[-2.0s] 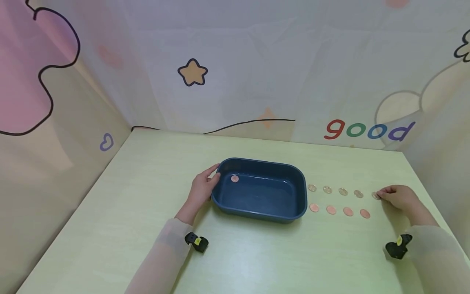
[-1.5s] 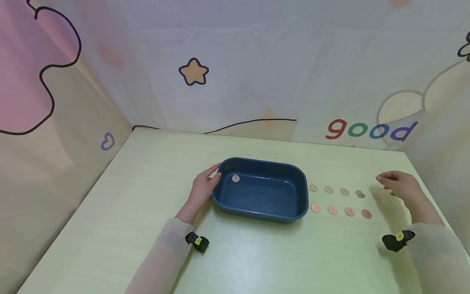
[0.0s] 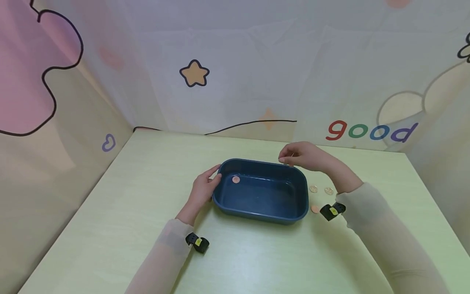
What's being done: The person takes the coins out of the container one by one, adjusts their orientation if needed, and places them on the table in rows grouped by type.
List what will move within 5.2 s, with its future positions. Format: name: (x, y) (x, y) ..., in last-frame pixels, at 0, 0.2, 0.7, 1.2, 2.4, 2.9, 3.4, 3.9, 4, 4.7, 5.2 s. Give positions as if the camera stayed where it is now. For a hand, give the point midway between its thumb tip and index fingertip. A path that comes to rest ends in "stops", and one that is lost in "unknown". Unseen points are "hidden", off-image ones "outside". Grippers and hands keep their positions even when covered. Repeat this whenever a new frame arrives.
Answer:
copper coin: (236, 180) (236, 180) (236, 180) (236, 180) (235, 181) (237, 185) (239, 177) (244, 170) (245, 170) (261, 178) (272, 184)
right hand: (279, 161) (269, 162) (252, 167) (243, 174) (236, 179) (241, 179) (242, 173) (248, 167) (249, 166) (264, 173) (274, 179)

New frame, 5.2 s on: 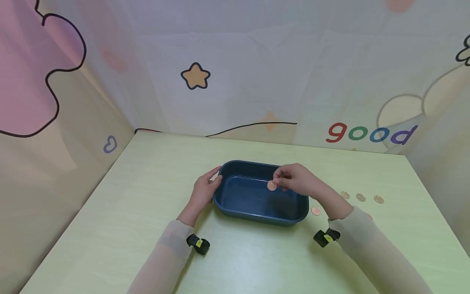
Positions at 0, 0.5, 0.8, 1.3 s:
copper coin: (272, 185) (295, 191) (312, 193) (340, 195)
right hand: (274, 181) (296, 186) (310, 187) (334, 190)

